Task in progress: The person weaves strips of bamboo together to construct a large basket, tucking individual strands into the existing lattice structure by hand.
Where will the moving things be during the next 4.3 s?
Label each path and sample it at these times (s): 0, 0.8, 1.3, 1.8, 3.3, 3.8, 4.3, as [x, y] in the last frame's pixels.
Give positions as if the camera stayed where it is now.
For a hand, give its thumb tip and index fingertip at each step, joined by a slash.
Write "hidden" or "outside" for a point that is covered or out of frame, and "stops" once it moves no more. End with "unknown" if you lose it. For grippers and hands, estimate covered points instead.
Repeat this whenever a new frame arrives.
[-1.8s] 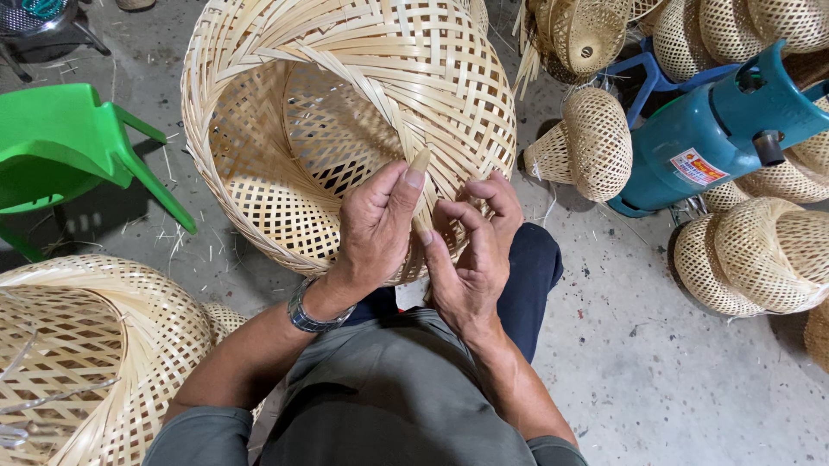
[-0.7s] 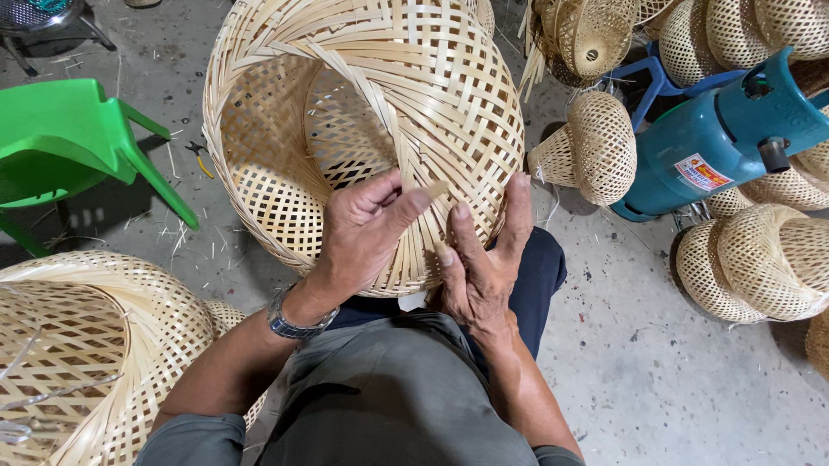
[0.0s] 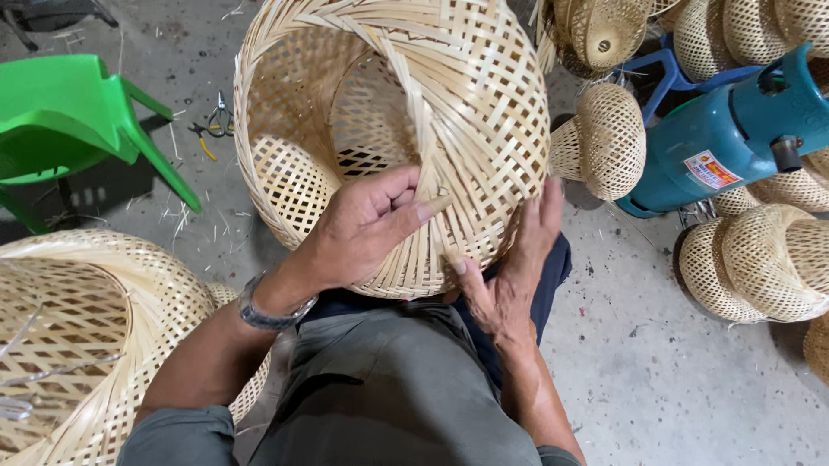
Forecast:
large woven bamboo basket: [391, 136] [390, 142] [391, 144] [401, 159] [432, 190] [427, 191] [425, 174]
left hand: [431, 208]/[451, 188] [438, 221]/[452, 193] [447, 229]/[461, 187] [452, 254]/[470, 215] [459, 275]/[496, 263] [457, 279]/[493, 266] [435, 251]/[461, 229]
right hand: [454, 252]/[534, 195] [438, 262]/[448, 243] [469, 253]/[488, 220] [496, 294]/[503, 212] [520, 328]/[528, 268] [508, 326]/[508, 264] [502, 295]/[494, 237]

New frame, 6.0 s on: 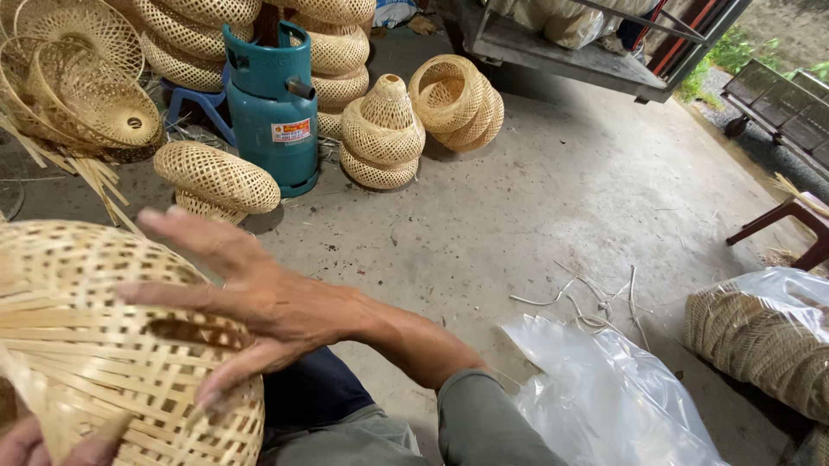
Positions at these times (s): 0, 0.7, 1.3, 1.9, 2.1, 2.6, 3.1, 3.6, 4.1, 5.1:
large woven bamboo basket: [84, 369] outside outside outside outside outside outside outside outside outside
left hand: [111, 437]/[101, 420] outside/[3, 442] outside/[45, 439] [124, 459]/[28, 423] [110, 464]/[13, 427] outside/[38, 435] outside outside outside/[60, 465] outside/[78, 461]
right hand: [219, 407]/[162, 303] outside/[183, 364] outside/[176, 383] [212, 449]/[175, 364] [204, 453]/[170, 364] [201, 465]/[166, 369] outside/[170, 386] [213, 432]/[192, 378] [180, 462]/[137, 429] outside/[149, 432]

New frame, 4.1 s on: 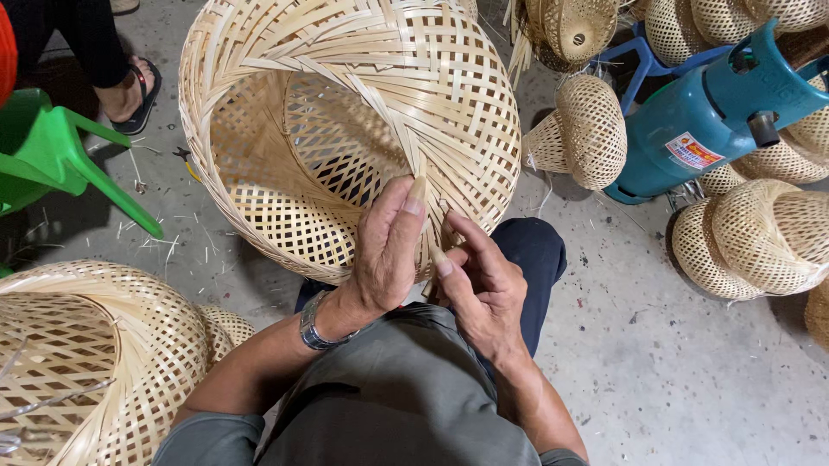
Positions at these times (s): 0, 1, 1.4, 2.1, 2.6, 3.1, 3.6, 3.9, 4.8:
left hand: [410, 201]/[431, 194] [419, 201]/[430, 201] [424, 204]/[430, 210] [421, 201]/[430, 203] [419, 201]/[427, 205] [425, 206]/[428, 213] [428, 209]/[427, 222] stops
right hand: [444, 262]/[451, 219] [437, 271]/[450, 227] [441, 268]/[449, 228] [443, 246]/[449, 223] [443, 246]/[456, 218] [433, 259]/[459, 214] [451, 241]/[463, 221] stops

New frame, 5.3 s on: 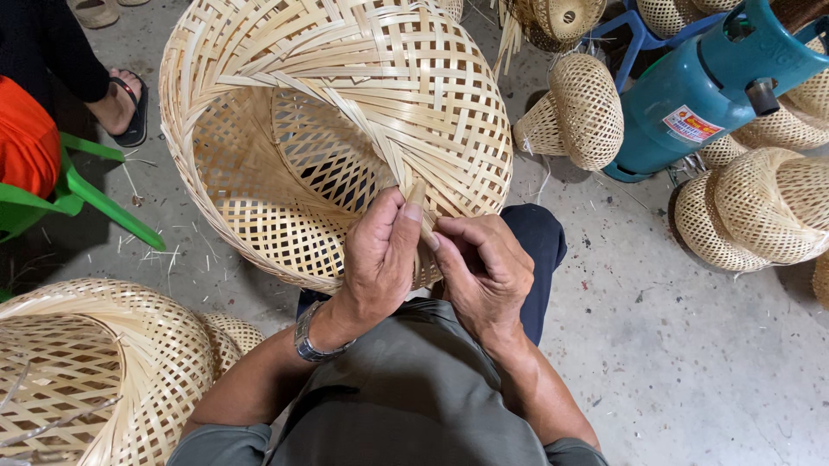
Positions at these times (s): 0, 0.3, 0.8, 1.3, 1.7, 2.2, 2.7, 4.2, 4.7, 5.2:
large woven bamboo basket: [337, 136] [339, 137] [342, 139] [346, 140] [344, 141] [345, 143] [339, 134] [343, 135] [345, 132] [356, 133]
left hand: [415, 208]/[423, 210] [425, 222]/[431, 211] [417, 225]/[428, 214] [423, 223]/[436, 219] [423, 224]/[437, 218] [425, 226]/[436, 222] [415, 221]/[430, 220] [420, 206]/[431, 207] [409, 201]/[419, 217] [411, 203]/[427, 199]

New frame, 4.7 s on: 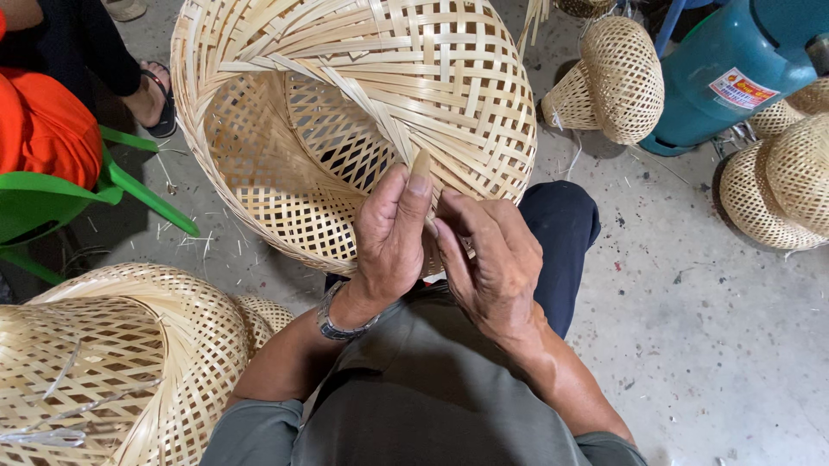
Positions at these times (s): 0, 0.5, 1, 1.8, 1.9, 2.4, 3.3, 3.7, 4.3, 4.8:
large woven bamboo basket: [352, 114] [364, 114] [383, 93] [403, 105] [405, 105] [399, 119] [375, 114] [375, 116] [373, 108] [369, 110]
left hand: [421, 183]/[433, 199] [423, 185]/[440, 180] [446, 194]/[448, 181] [463, 195]/[470, 170] [463, 189]/[473, 166] [490, 185]/[485, 171] [466, 190]/[480, 174] [460, 189]/[469, 182] [457, 203]/[464, 152] [454, 213]/[463, 160]
right hand: [436, 220]/[451, 192] [453, 214]/[469, 189] [493, 235]/[587, 157] [472, 226]/[515, 168] [472, 224]/[514, 170] [472, 248]/[508, 181] [478, 255]/[553, 181] [473, 237]/[552, 163] [481, 237]/[509, 194] [465, 243]/[482, 198]

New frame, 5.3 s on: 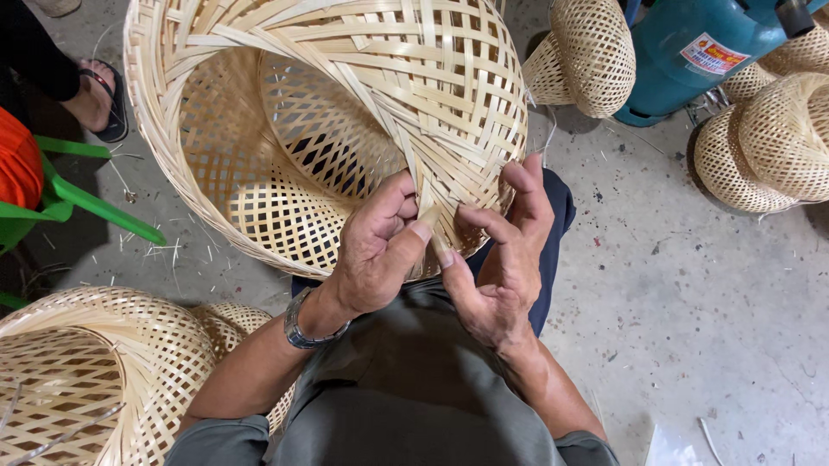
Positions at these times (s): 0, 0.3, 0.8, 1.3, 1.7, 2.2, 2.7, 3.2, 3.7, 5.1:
large woven bamboo basket: [328, 104] [329, 106] [327, 106] [328, 108] [332, 108] [333, 122] [349, 114] [346, 120] [350, 83] [354, 102]
left hand: [423, 222]/[443, 179] [422, 217]/[442, 179] [428, 230]/[444, 197] [430, 234]/[441, 193] [432, 229]/[440, 178] [436, 219]/[442, 190] [419, 192]/[426, 155] [424, 188]/[424, 150] [419, 208]/[420, 163] [435, 224]/[447, 170]
right hand: [443, 243]/[462, 212] [441, 245]/[460, 222] [447, 245]/[465, 230] [474, 232]/[488, 211] [466, 213]/[480, 188] [461, 221]/[471, 204] [448, 223]/[473, 201] [427, 223]/[441, 206] [453, 236]/[542, 136] [463, 224]/[474, 209]

